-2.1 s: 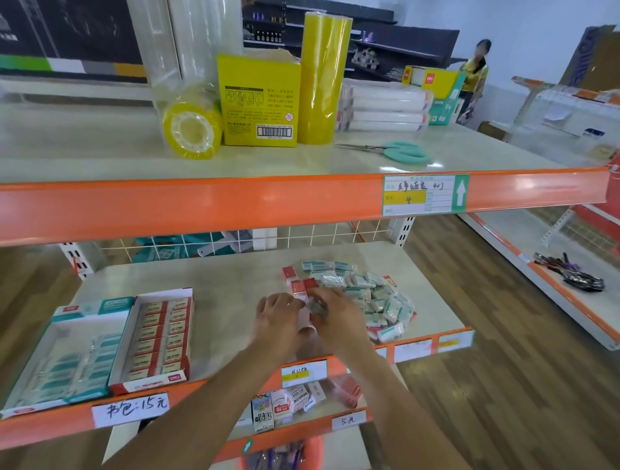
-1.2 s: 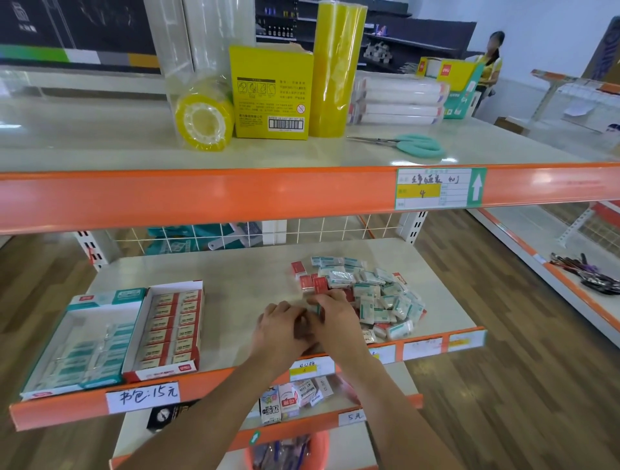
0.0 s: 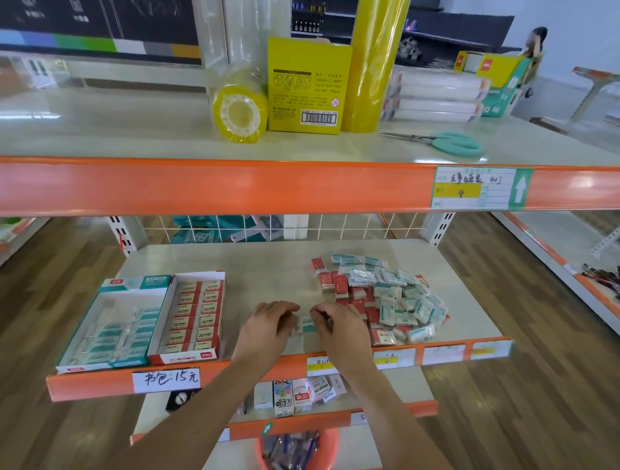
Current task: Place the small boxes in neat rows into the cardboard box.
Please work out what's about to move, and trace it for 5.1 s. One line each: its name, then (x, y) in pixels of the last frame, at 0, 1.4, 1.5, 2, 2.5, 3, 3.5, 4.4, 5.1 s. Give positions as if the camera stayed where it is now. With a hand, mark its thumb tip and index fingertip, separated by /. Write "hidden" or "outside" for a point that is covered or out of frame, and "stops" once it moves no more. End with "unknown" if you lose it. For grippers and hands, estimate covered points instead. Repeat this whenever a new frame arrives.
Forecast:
teal and white eraser box: (306, 325) (305, 323) (304, 318) (285, 305) (247, 302) (188, 304) (144, 309) (117, 311) (102, 313)
left hand: (295, 316)/(299, 307) (294, 333)/(288, 308) (290, 331)/(285, 307) (269, 323)/(261, 301) (226, 319)/(215, 301) (169, 317)/(161, 290) (129, 317)/(122, 293) (102, 323)/(98, 296) (95, 324)/(93, 299)
right hand: (315, 313)/(312, 314) (303, 325)/(302, 296) (304, 322)/(302, 294) (285, 309)/(283, 282) (244, 305)/(242, 280) (189, 310)/(187, 284) (152, 314)/(149, 288) (117, 315)/(115, 288) (103, 314)/(96, 293)

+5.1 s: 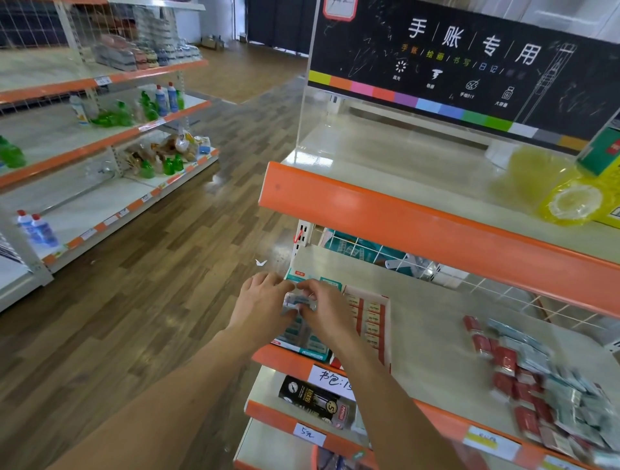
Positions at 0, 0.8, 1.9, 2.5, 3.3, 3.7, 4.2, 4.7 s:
left hand: (296, 310)/(296, 287) (292, 308)/(296, 282) (297, 312)/(295, 278) (340, 304)/(334, 274) (422, 342)/(417, 314) (450, 359)/(446, 327) (477, 385)/(474, 351) (473, 392)/(464, 370)
right hand: (299, 302)/(297, 282) (297, 301)/(292, 291) (295, 299)/(292, 296) (349, 301)/(353, 285) (433, 346)/(429, 324) (451, 361)/(458, 341) (487, 392)/(489, 366) (492, 394)/(478, 373)

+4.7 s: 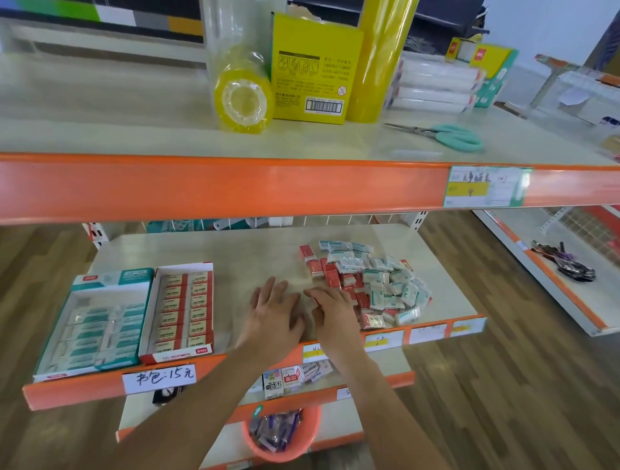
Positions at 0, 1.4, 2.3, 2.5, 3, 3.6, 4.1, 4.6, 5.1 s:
small red eraser box: hidden (311, 309) (301, 298) (287, 295) (250, 288) (210, 295) (196, 315) (192, 330) (195, 334)
left hand: (300, 316)/(297, 298) (292, 316)/(297, 303) (275, 314)/(274, 292) (263, 311)/(264, 289) (220, 312)/(218, 284) (187, 316)/(186, 285) (171, 322)/(178, 295) (174, 326)/(178, 300) (176, 336)/(183, 307)
right hand: (319, 309)/(308, 296) (305, 312)/(305, 293) (297, 306)/(298, 283) (284, 302)/(283, 283) (245, 291)/(243, 272) (205, 298)/(202, 282) (192, 316)/(184, 299) (200, 323)/(182, 319) (206, 320)/(186, 316)

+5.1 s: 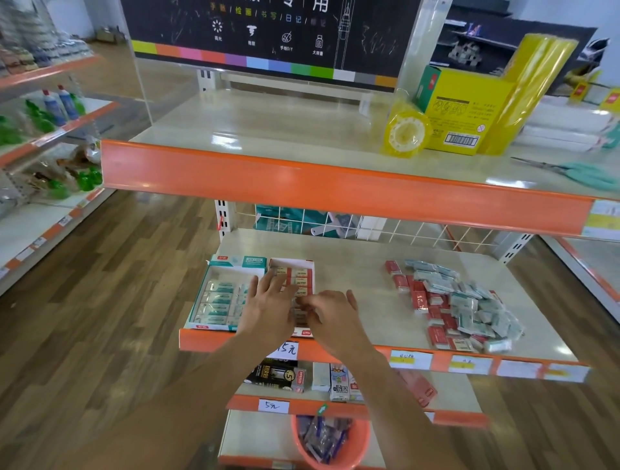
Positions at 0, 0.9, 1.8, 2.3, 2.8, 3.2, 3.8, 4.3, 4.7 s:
small red eraser box: hidden hidden hidden hidden (387, 309) (387, 314) (398, 317) (387, 310) (385, 312)
left hand: (286, 316)/(292, 294) (331, 310)/(341, 289) (371, 315)/(381, 296) (374, 319)/(376, 307) (376, 317)/(377, 306) (373, 318)/(377, 307) (378, 313)/(378, 310) (376, 309)/(372, 304) (369, 310)/(371, 305)
right hand: (314, 308)/(296, 301) (352, 307)/(356, 283) (391, 319)/(394, 296) (403, 323)/(401, 305) (387, 318)/(384, 305) (382, 316)/(387, 297) (387, 325)/(397, 310) (382, 326)/(392, 296) (383, 324)/(391, 294)

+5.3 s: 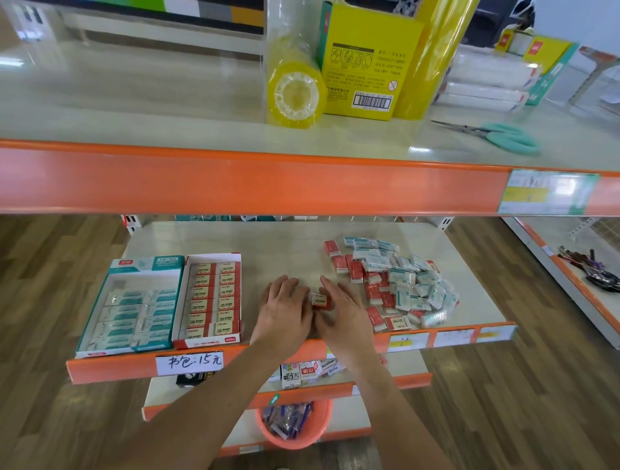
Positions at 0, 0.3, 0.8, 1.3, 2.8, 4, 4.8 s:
small red eraser box: (321, 299) (320, 303) (306, 291) (266, 284) (201, 310) (200, 307) hidden
left hand: (308, 297)/(306, 293) (306, 298)/(305, 290) (284, 296)/(286, 280) (233, 293)/(232, 276) (180, 311)/(178, 286) (178, 309)/(179, 286) (231, 292)/(234, 275)
right hand: (320, 312)/(323, 278) (317, 310)/(318, 285) (301, 294)/(303, 269) (256, 286)/(258, 261) (189, 323)/(176, 297) (194, 319)/(178, 305) (253, 293)/(250, 264)

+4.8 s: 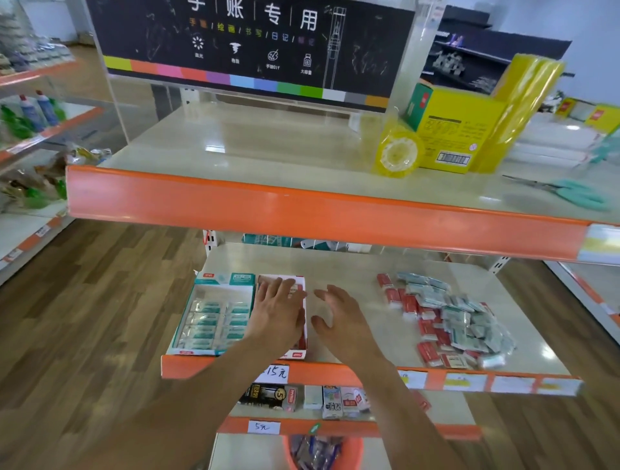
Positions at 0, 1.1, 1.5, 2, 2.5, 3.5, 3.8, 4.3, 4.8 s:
small red eraser box: (391, 297) (391, 297) (391, 297) (391, 297) (381, 318) (365, 324) (366, 330) stops
left hand: (299, 311)/(301, 296) (356, 325)/(359, 310) (363, 332)/(361, 327) (363, 331)/(363, 323) (359, 333)/(360, 315) (361, 328)/(357, 318) (359, 324)/(355, 328) (355, 324)/(356, 321) (346, 327)/(352, 314)
right hand: (318, 315)/(317, 288) (369, 328)/(376, 299) (378, 338)/(379, 322) (374, 322)/(383, 301) (374, 325)/(377, 307) (369, 324)/(368, 316) (376, 318)/(372, 321) (366, 339)/(365, 318) (362, 336)/(369, 317)

